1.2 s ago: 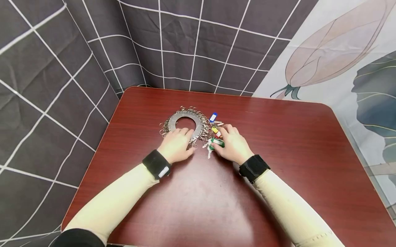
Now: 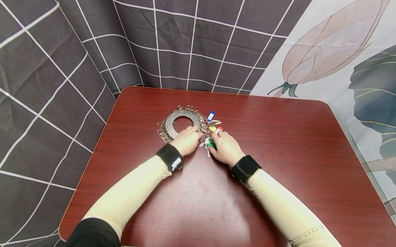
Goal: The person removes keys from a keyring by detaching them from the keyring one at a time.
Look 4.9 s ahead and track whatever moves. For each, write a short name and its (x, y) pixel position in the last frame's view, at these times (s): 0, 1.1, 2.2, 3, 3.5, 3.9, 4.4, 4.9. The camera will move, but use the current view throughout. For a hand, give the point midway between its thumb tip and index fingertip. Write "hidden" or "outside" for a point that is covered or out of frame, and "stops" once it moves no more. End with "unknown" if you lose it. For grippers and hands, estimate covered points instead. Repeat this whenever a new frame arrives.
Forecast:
key with green tag: (210, 145) (208, 143) (213, 141) (212, 141) (211, 140) stops
right hand: (214, 144) (210, 144) (212, 143) (209, 142) (207, 141) (206, 140) (206, 142) (205, 137)

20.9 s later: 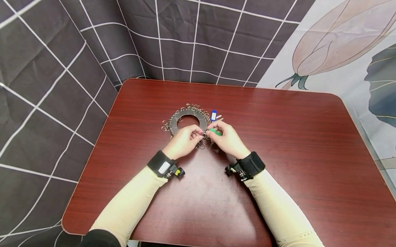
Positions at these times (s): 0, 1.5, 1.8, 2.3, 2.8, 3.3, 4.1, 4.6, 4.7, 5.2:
key with green tag: (215, 132) (215, 131) (216, 132) (214, 134) (214, 133) (214, 134) (215, 136) (226, 134) (229, 136) (246, 121)
left hand: (205, 136) (204, 134) (203, 134) (201, 130) (203, 134) (203, 134) (202, 135) (199, 132) (199, 132) (196, 133)
right hand: (210, 131) (209, 131) (209, 131) (208, 134) (209, 134) (209, 136) (210, 135) (223, 125) (226, 125) (251, 118)

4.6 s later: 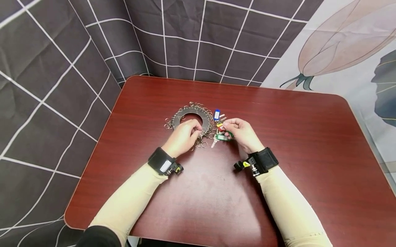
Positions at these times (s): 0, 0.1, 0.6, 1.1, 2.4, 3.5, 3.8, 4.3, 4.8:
key with green tag: (230, 134) (233, 135) (250, 121) (266, 124) (275, 129) stops
left hand: (203, 131) (202, 131) (199, 132) (198, 134) (201, 131) (207, 134) (208, 136) (210, 135) (210, 131)
right hand: (226, 124) (230, 124) (255, 118) (271, 122) (250, 120) (219, 139) (221, 139) (220, 136) (218, 133)

